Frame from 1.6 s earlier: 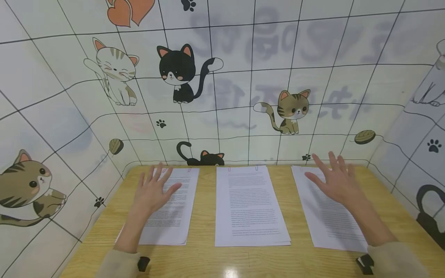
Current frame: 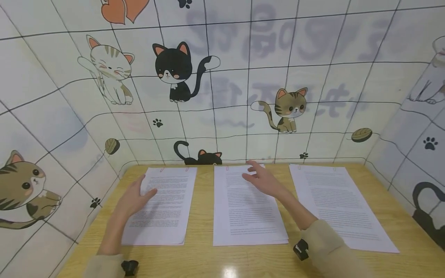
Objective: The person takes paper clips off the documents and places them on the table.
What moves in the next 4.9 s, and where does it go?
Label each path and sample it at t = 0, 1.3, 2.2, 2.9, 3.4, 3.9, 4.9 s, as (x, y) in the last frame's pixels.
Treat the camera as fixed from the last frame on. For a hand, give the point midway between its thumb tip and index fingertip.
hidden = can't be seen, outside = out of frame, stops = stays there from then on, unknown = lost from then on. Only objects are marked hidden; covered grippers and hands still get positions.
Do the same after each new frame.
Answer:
printed paper document: (162, 205) (162, 205) (161, 209) (161, 209) (163, 208) (169, 202) (202, 194)
pink paper clip: (162, 169) (162, 169) (162, 173) (164, 163) (166, 159) (171, 152) (186, 142)
pink paper clip: (186, 169) (186, 169) (186, 173) (193, 172) (195, 165) (203, 160) (223, 140)
left hand: (152, 183) (139, 191) (141, 196) (145, 191) (148, 187) (152, 180) (177, 181)
right hand: (247, 168) (197, 194) (195, 199) (198, 195) (196, 194) (200, 191) (231, 178)

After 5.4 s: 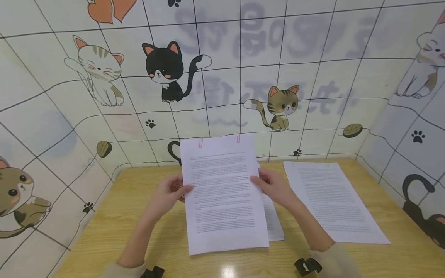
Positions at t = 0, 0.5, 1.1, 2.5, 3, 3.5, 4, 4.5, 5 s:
printed paper document: (223, 192) (238, 195) (243, 204) (247, 210) (246, 211) (247, 209) (248, 209) (250, 204) (252, 201)
pink paper clip: (201, 143) (216, 146) (217, 155) (215, 164) (213, 161) (203, 159) (195, 164) (196, 178) (196, 194)
pink paper clip: (238, 138) (256, 143) (258, 150) (258, 156) (257, 156) (258, 156) (259, 154) (264, 152) (267, 149)
left hand: (194, 187) (209, 189) (208, 172) (219, 162) (215, 158) (206, 156) (198, 161) (200, 175) (200, 192)
right hand: (251, 178) (267, 183) (271, 187) (272, 188) (272, 188) (273, 188) (275, 186) (278, 184) (279, 183)

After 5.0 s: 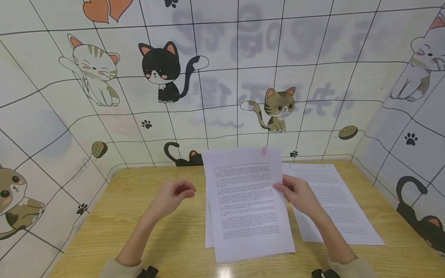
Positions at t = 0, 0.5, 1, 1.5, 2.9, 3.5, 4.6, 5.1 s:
pink paper clip: (193, 195) (193, 209) (195, 220) (196, 224) stops
left hand: (197, 193) (196, 206) (198, 218) (199, 221) (202, 179) (216, 166) (252, 150) (262, 151)

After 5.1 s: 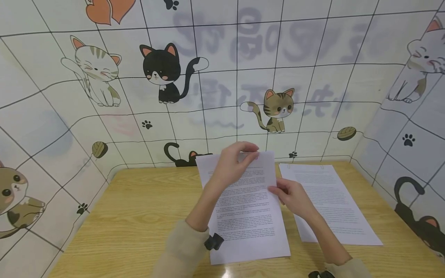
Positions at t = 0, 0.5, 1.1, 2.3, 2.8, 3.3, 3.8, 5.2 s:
pink paper clip: (256, 155) (254, 158) (252, 152) (224, 172) (215, 185) (205, 200) (202, 212) (196, 232)
left hand: (261, 152) (259, 153) (255, 147) (227, 171) (219, 183) (209, 196) (205, 210) (199, 229)

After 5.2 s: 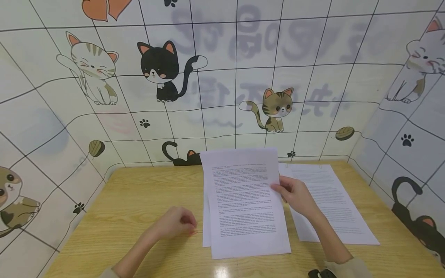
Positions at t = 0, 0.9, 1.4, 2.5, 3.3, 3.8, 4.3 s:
printed paper document: (245, 202) (245, 199) (242, 195) (212, 190) (186, 183) (167, 184) (153, 193)
left hand: (197, 229) (205, 196) (212, 193) (186, 186) (160, 184) (140, 185) (127, 191)
right hand: (273, 185) (274, 183) (272, 182) (249, 191) (220, 181) (201, 185) (188, 193)

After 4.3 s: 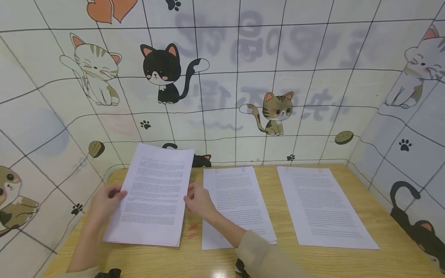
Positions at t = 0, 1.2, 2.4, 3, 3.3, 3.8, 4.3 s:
printed paper document: (153, 195) (146, 207) stops
left hand: (127, 192) (120, 203) (126, 199) (152, 195) (165, 194) (186, 194) (200, 194)
right hand: (188, 194) (179, 208) (189, 195) (210, 186) (219, 185) (235, 184) (255, 183)

